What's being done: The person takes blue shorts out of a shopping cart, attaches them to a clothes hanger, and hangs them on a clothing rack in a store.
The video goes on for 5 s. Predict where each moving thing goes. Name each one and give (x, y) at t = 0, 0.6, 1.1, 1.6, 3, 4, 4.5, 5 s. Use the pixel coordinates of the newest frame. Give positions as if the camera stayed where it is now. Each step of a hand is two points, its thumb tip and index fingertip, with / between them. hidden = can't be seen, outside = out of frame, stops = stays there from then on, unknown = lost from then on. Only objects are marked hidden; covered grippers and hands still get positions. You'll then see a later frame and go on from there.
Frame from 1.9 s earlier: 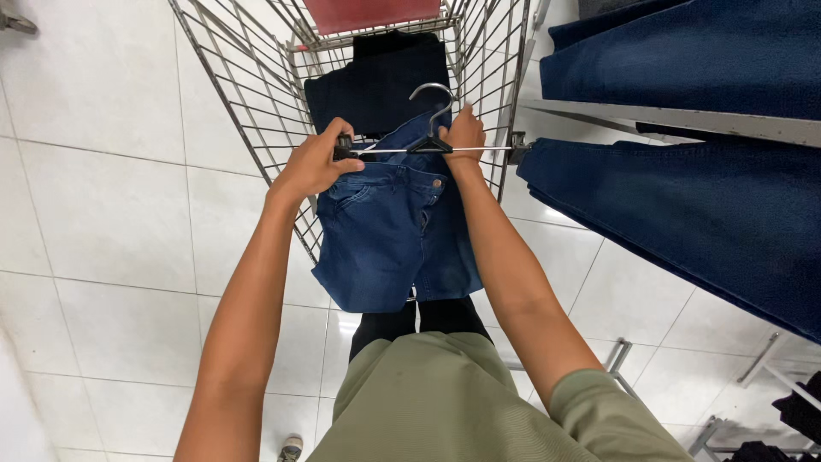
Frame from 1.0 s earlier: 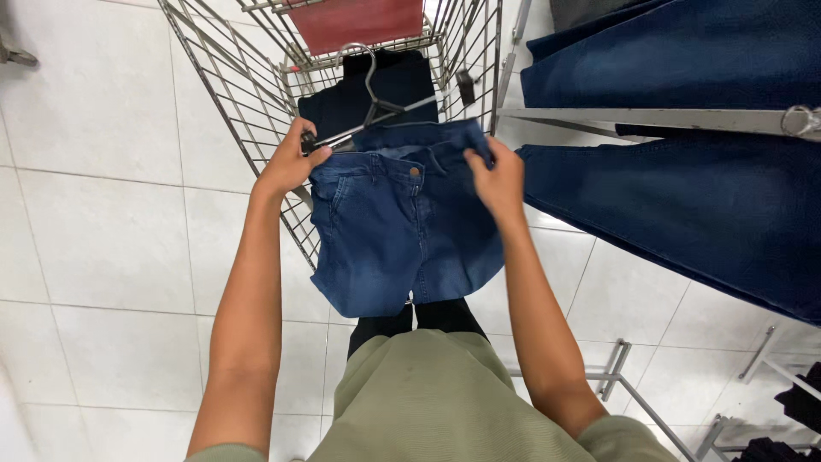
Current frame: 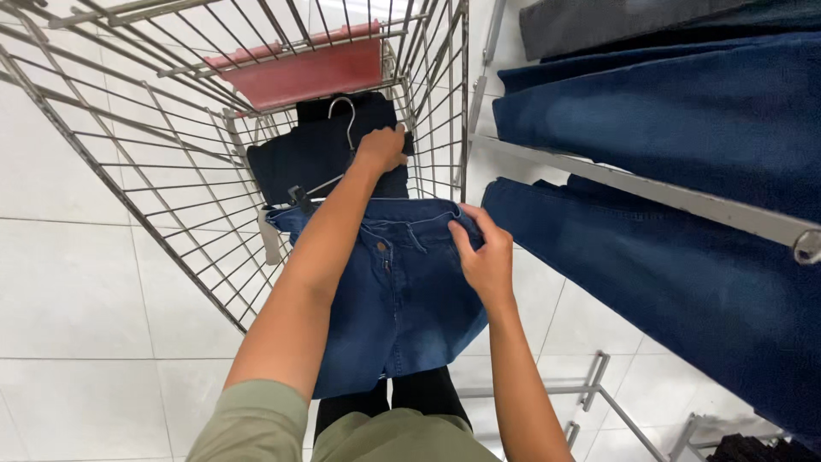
blue denim jeans: (391, 295) (389, 295) (387, 299) (387, 306) (391, 304) (387, 299) (382, 325) (381, 421)
metal hanger with black clips: (349, 169) (340, 161) (343, 152) (357, 166) (365, 200) (382, 201) (381, 236) (421, 336)
left hand: (404, 160)/(396, 129) (407, 129)/(392, 111) (411, 168)/(424, 152) (440, 175)/(439, 177) (462, 149)/(441, 185) (344, 208)/(338, 185) (328, 238)/(314, 217) (309, 366)/(295, 334)
right hand: (452, 223)/(456, 210) (456, 224)/(457, 213) (459, 216)/(462, 209) (463, 215)/(462, 213) (470, 203)/(471, 206) (449, 223)/(441, 225) (517, 260)/(508, 259) (519, 363)/(530, 313)

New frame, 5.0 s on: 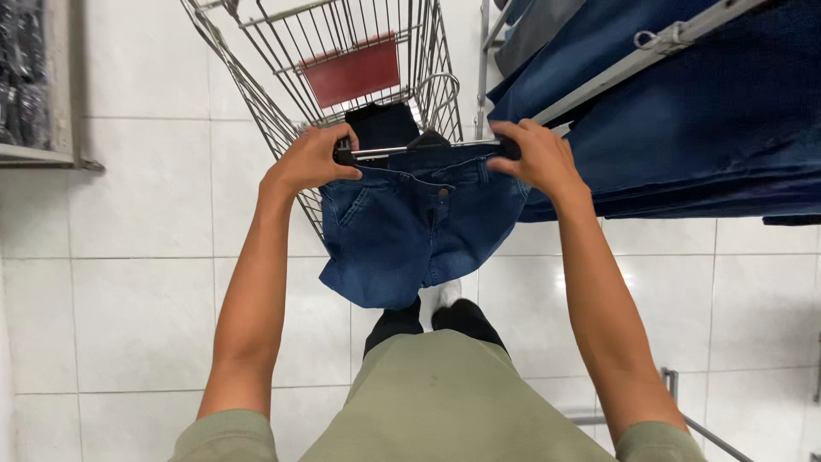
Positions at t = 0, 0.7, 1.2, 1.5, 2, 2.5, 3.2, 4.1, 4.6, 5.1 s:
blue denim jeans: (410, 225) (482, 331) (588, 391) (718, 401) outside outside outside outside outside outside
metal hanger with black clips: (427, 144) (495, 221) (603, 281) (706, 300) outside outside outside outside outside outside
left hand: (362, 174)/(353, 150) (438, 314)/(434, 281) (562, 360)/(574, 345) (677, 341)/(669, 331) outside outside outside outside outside outside
right hand: (493, 159)/(492, 123) (600, 281)/(593, 266) (728, 376)/(721, 358) outside outside outside outside outside outside outside

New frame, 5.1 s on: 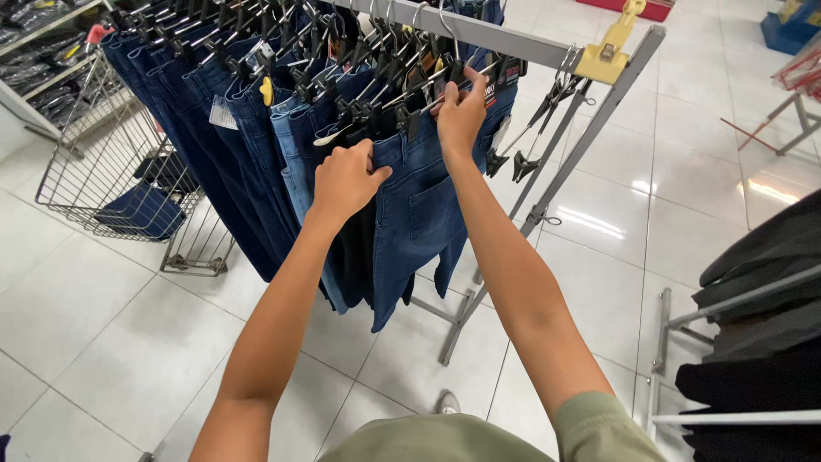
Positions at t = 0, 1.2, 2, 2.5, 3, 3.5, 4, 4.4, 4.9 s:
blue denim jeans: (423, 199) (411, 194) (399, 226) (403, 257) (416, 265) (403, 264) (425, 202) stops
metal hanger with black clips: (453, 74) (435, 78) stops
left hand: (389, 170)/(368, 173) (388, 225)/(377, 234) (376, 259)/(368, 265) (376, 288)/(370, 282) (393, 309)/(387, 304) (387, 331)/(375, 321) outside (301, 448)/(303, 450) (407, 261)/(413, 256)
right hand: (454, 83)/(461, 69) (398, 261)/(396, 243) (416, 269)/(432, 244) (429, 269)/(438, 271) (432, 306)/(437, 305) (428, 333)/(429, 317) outside (432, 412)/(431, 414) (478, 248)/(481, 243)

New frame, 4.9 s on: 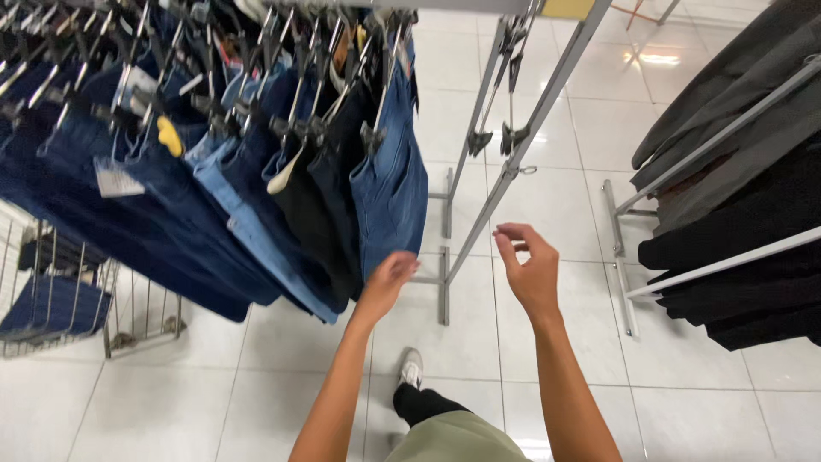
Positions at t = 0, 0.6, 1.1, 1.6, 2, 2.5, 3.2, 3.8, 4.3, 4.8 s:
metal hanger with black clips: (500, 67) (498, 59) (486, 52) (476, 54) (470, 54) (457, 55) (460, 160) (391, 365) (199, 407) outside
left hand: (414, 265)/(415, 257) (490, 132)/(492, 122) (472, 123)/(479, 116) (465, 130)/(473, 120) (468, 131)/(473, 120) (441, 102)/(470, 107) (434, 140)/(451, 131) (328, 334)/(337, 335) (148, 422)/(162, 410) outside
right hand: (496, 235)/(496, 228) (497, 135)/(525, 106) (484, 125)/(504, 104) (479, 122)/(500, 101) (457, 140)/(468, 125) (465, 121)/(469, 108) (489, 252)/(496, 247) (462, 407)/(460, 404) (274, 389)/(271, 384) (29, 428)/(31, 417)

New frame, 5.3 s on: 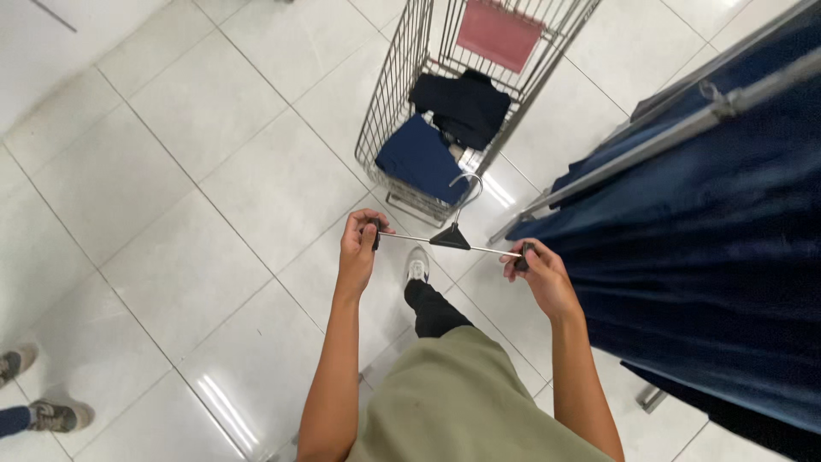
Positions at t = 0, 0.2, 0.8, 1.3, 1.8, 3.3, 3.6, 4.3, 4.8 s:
metal hanger with black clips: (450, 239) (444, 157) (490, 19) outside outside hidden hidden hidden hidden
blue denim jeans: (421, 159) (421, 159) (421, 159) (421, 159) (421, 159) (430, 158) (434, 131) (440, 73) (386, 79)
left hand: (370, 222)/(374, 214) (366, 129)/(371, 129) outside outside (465, 3)/outside (428, 140)/(422, 134) (426, 127)/(427, 119) (413, 75)/(411, 61) (361, 75)/(363, 57)
right hand: (527, 249)/(514, 249) (518, 166)/(508, 170) (549, 36)/(544, 37) outside (547, 1)/(549, 3) (430, 164)/(458, 175) (453, 155)/(469, 137) (458, 107)/(462, 90) (394, 107)/(400, 97)

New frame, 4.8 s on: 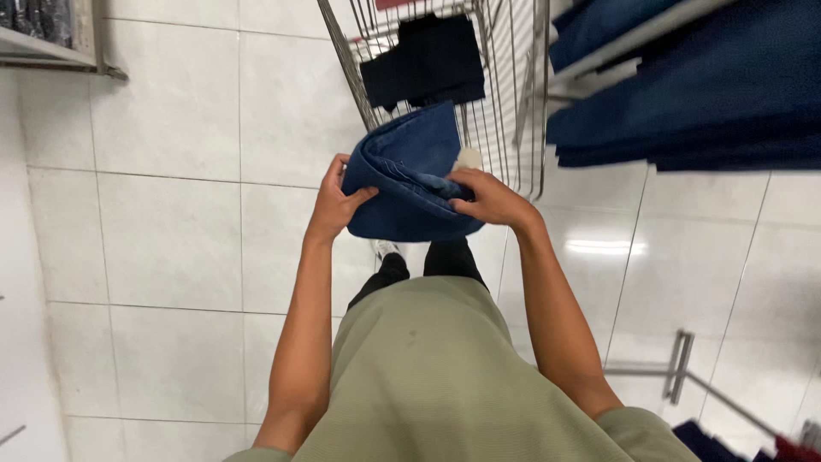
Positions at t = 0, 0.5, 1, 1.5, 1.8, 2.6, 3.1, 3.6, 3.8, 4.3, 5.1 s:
blue denim jeans: (410, 177) (392, 238) (384, 306) (392, 405) (385, 431) (321, 457) (324, 435) (334, 414) (320, 425) (318, 445) outside
left hand: (377, 190)/(360, 169) (360, 253)/(348, 228) (353, 301)/(336, 278) (362, 375)/(359, 330) (390, 443)/(375, 380) outside/(330, 421) (318, 449)/(317, 404) (283, 395)/(288, 381) (263, 390)/(271, 390) outside outside
right hand: (449, 203)/(439, 183) (422, 261)/(419, 239) (408, 329)/(401, 310) (396, 400)/(400, 396) (386, 409)/(396, 405) (330, 432)/(339, 429) (333, 434)/(346, 426) (356, 435)/(369, 429) (369, 440)/(382, 433) (366, 445)/(375, 433) outside

